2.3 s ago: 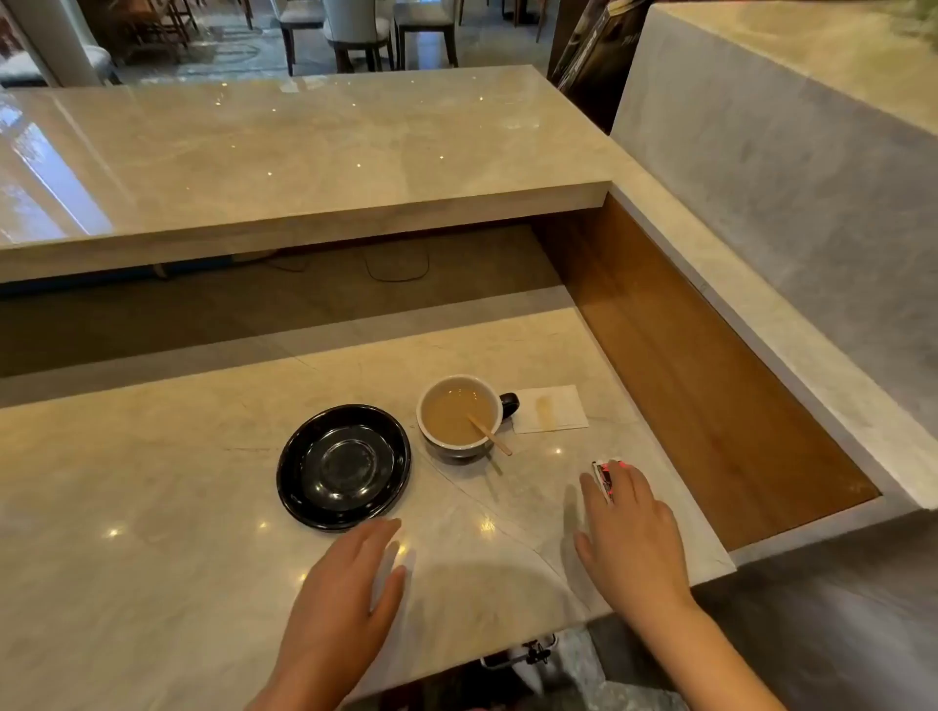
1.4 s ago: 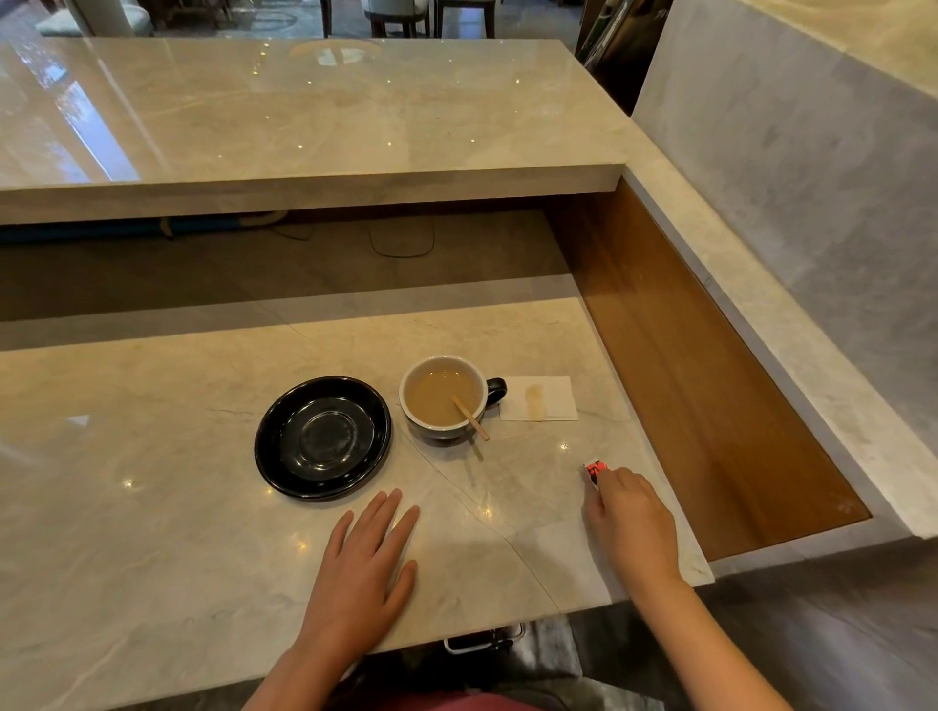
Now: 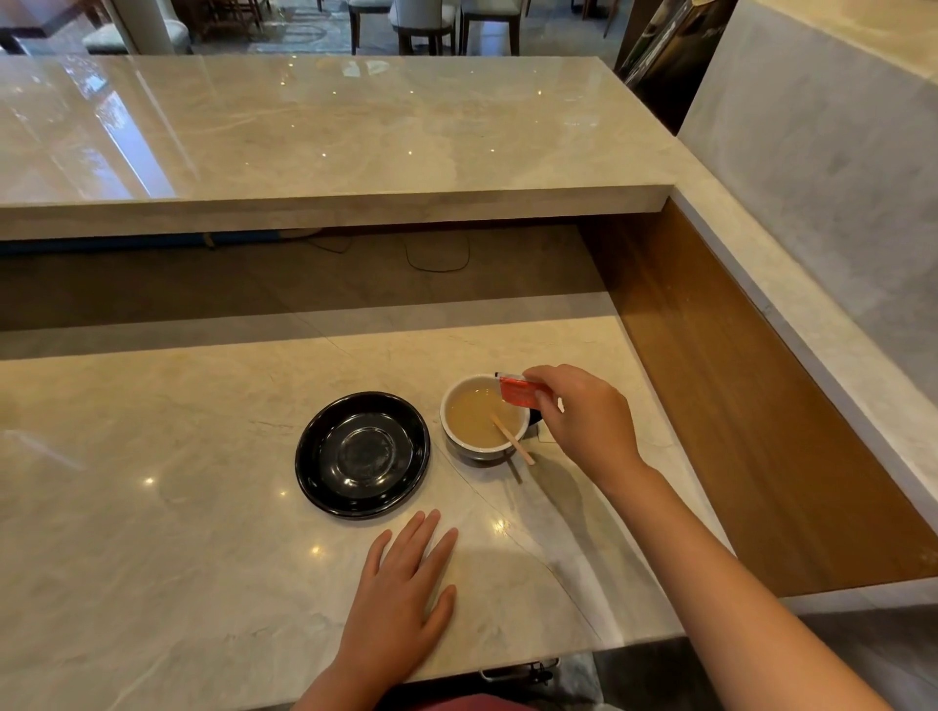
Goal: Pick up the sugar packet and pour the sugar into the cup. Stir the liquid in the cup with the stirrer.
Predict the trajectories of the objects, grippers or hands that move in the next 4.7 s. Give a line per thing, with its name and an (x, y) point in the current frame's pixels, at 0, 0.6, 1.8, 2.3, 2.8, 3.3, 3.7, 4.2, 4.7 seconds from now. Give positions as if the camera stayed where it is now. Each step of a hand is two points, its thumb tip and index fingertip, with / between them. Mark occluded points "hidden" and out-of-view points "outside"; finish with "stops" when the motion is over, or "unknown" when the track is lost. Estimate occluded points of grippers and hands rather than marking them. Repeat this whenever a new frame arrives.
red sugar packet: (519, 390) (561, 413) (661, 518) stops
wooden stirrer: (511, 440) (511, 440) (511, 440) (511, 440) (515, 395) (503, 423) (522, 408) (513, 422) (522, 407)
right hand: (536, 388)/(526, 370) (587, 425)/(580, 420) (644, 527)/(643, 524) (512, 489)/(522, 436) (531, 393)/(522, 384) (533, 412)/(519, 412) (549, 405)/(533, 403) (531, 399)/(517, 410) (549, 405)/(533, 403)

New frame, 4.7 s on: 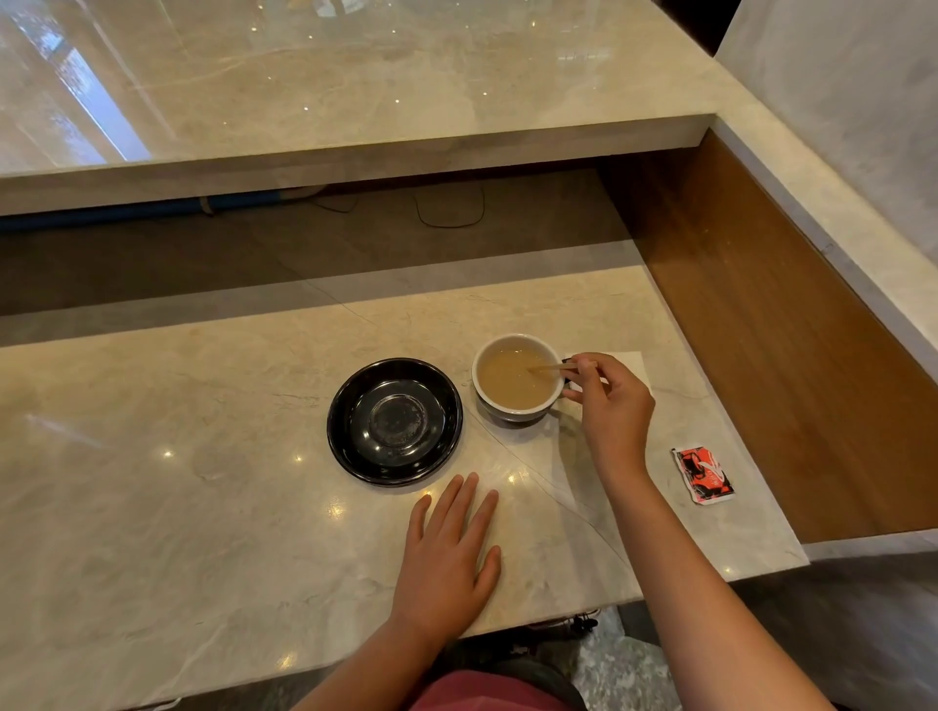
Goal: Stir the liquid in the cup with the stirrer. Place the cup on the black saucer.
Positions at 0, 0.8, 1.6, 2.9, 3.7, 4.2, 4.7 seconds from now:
wooden stirrer: (557, 367) (542, 378) (555, 391) (573, 390) (667, 379) (627, 400) (614, 399)
right hand: (587, 363)/(570, 362) (577, 375)/(559, 371) (577, 374)/(561, 383) (601, 376)/(582, 380) (708, 371)/(695, 359) (640, 440)/(635, 415) (634, 468)/(629, 452)

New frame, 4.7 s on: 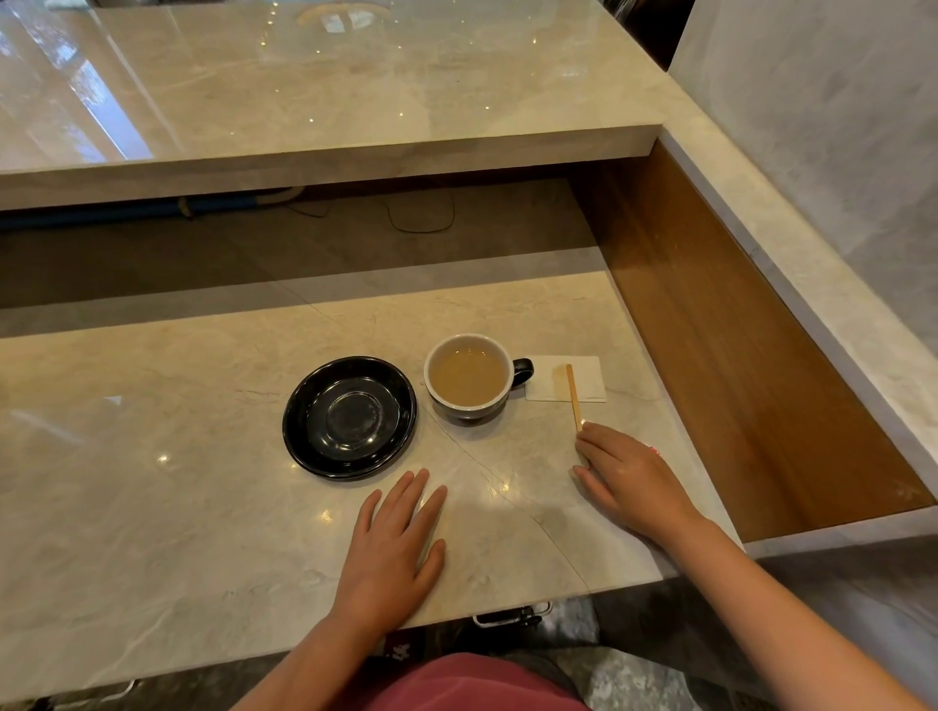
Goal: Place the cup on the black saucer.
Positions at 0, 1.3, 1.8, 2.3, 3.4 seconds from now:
black and white coffee cup: (469, 377) (457, 382) (383, 371) (328, 399) (327, 403)
left hand: (438, 538)/(440, 488) (426, 558)/(430, 493) (413, 567)/(421, 501) stops
right hand: (578, 465)/(579, 451) (446, 422)/(437, 338) (368, 418)/(355, 327) (323, 444)/(304, 355) (320, 447)/(310, 355)

